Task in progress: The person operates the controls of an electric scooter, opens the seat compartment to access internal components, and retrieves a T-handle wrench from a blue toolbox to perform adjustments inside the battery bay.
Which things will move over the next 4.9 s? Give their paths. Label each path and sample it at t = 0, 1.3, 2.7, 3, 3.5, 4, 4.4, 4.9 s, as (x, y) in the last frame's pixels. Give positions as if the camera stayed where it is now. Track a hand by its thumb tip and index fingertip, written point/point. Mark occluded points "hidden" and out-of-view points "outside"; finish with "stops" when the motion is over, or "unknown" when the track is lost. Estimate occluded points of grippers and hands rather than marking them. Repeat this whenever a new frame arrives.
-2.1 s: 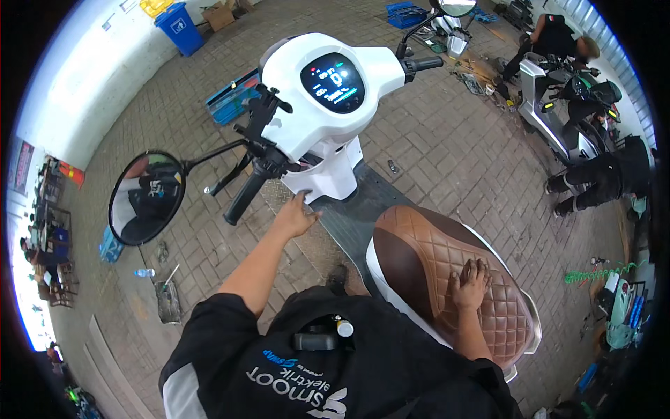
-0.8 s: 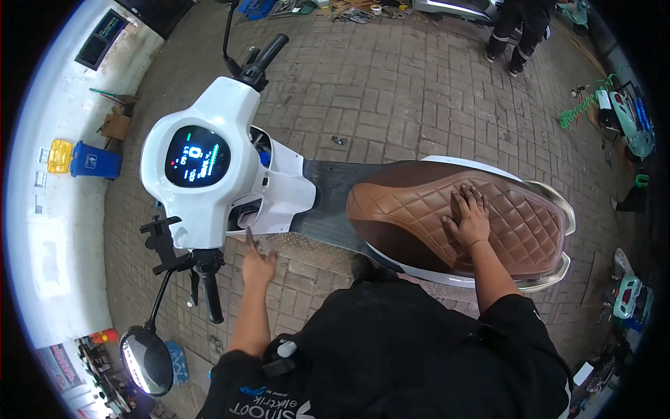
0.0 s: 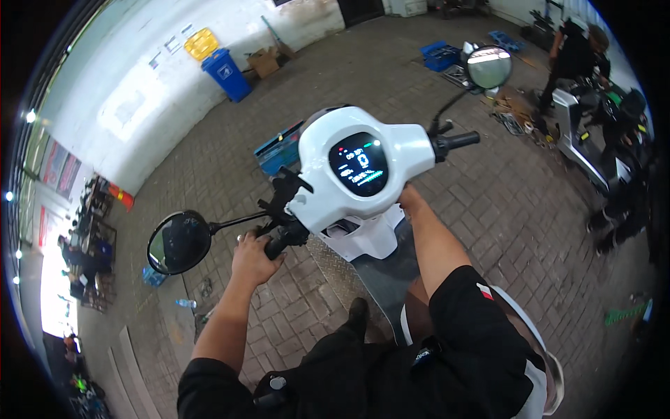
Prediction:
right hand: (389, 173)/(392, 174) (389, 195)/(391, 181) (449, 152)/(440, 124) (448, 149)/(442, 123) (449, 148)/(439, 128) (452, 148)/(441, 127) (451, 148)/(442, 122) (452, 145)/(445, 123)

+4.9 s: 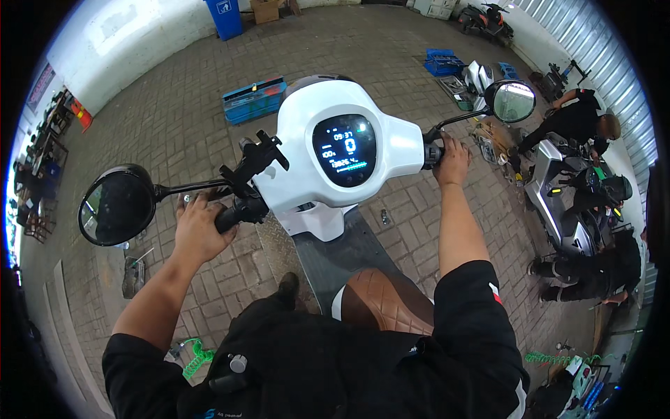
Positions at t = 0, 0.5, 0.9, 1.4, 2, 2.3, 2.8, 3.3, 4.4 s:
left hand: (233, 228)/(223, 210) (233, 228)/(222, 210) (232, 229)/(217, 194) (229, 227)/(212, 196) (227, 227)/(214, 204) (226, 227)/(214, 198) (231, 223)/(216, 181) stops
right hand: (440, 156)/(442, 133) (441, 157)/(442, 135) (439, 157)/(442, 135) (438, 161)/(435, 143) (434, 159)/(432, 148) (433, 159)/(431, 149) (437, 166)/(429, 151) (438, 157)/(437, 146) (437, 156)/(437, 145)

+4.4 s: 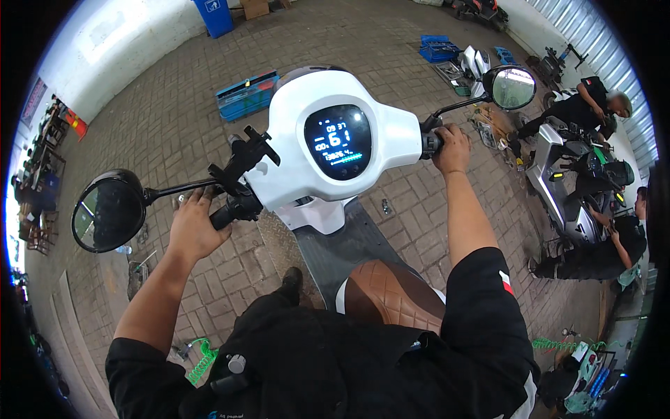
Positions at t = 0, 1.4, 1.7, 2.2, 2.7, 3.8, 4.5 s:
left hand: (225, 225)/(207, 185) (233, 239)/(229, 200) (245, 244)/(247, 196) (212, 222)/(203, 198) (190, 291)/(194, 276) (155, 252)/(156, 242) (168, 227)/(174, 218)
right hand: (436, 144)/(436, 132) (374, 162)/(368, 164) (399, 156)/(393, 159) (312, 327)/(316, 320) (342, 315)/(351, 314) (272, 282)/(282, 280) (291, 289)/(304, 290)

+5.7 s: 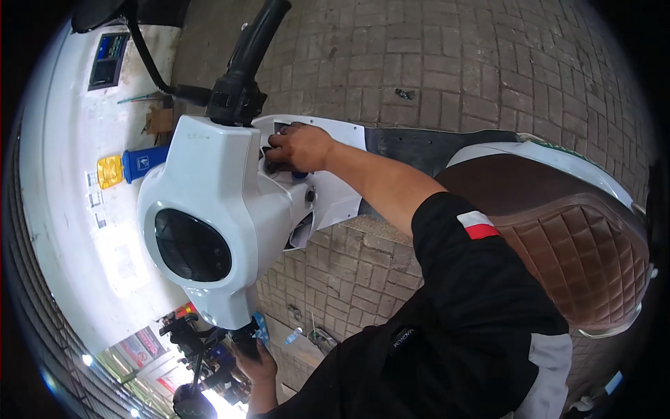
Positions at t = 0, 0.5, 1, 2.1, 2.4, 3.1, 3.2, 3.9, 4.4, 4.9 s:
brown quilted scooter seat: (560, 236) (560, 236) (560, 236) (552, 199) (562, 224) (275, 347) (277, 361) (287, 351) stops
left hand: (259, 340)/(240, 334) (263, 342)/(247, 339) (257, 339)/(234, 337) (263, 313)/(240, 299) (255, 316)/(229, 299) (262, 305)/(238, 290) (262, 304)/(237, 291) (249, 307)/(232, 301) (394, 331)/(386, 317) (439, 300)/(439, 284)
right hand: (282, 161)/(271, 159) (266, 153)/(279, 146) (269, 157)/(284, 150) (638, 279)/(634, 279) unknown

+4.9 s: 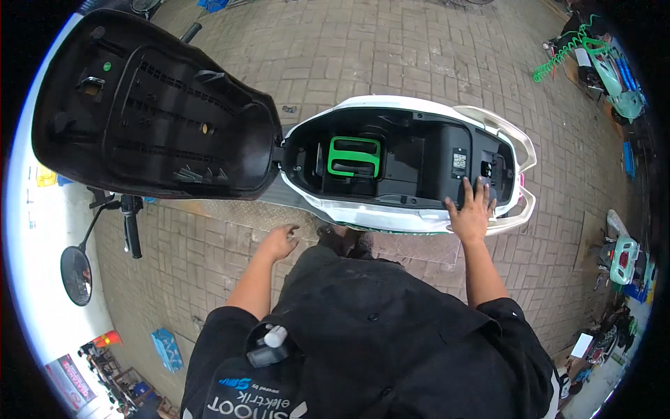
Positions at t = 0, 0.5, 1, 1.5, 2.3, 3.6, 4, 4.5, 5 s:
left hand: (298, 240)/(297, 228) (322, 187)/(322, 177) (304, 174)/(300, 171) (305, 171)/(304, 170) (299, 175)/(301, 167) (359, 194)/(363, 178) (360, 191)/(361, 177) (360, 193)/(361, 179) (356, 182)/(354, 172)
right hand: (448, 201)/(469, 178) (457, 213)/(475, 188) (455, 212)/(474, 188) (453, 206)/(472, 183) (437, 167)/(451, 138) (438, 168)/(444, 139) stops

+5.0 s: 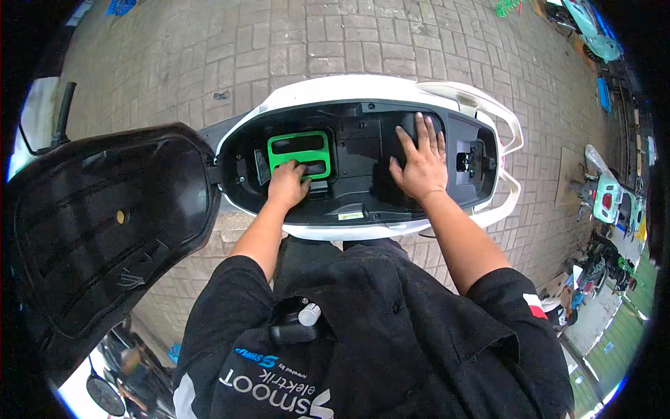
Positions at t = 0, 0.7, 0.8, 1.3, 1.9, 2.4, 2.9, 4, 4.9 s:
left hand: (308, 182)/(303, 170) (318, 167)/(309, 151) (319, 167)/(310, 154) (306, 168)/(302, 152) (426, 168)/(444, 149) (411, 166)/(424, 124) (421, 150)/(432, 107) (413, 135)/(422, 88) (415, 152)/(426, 118)

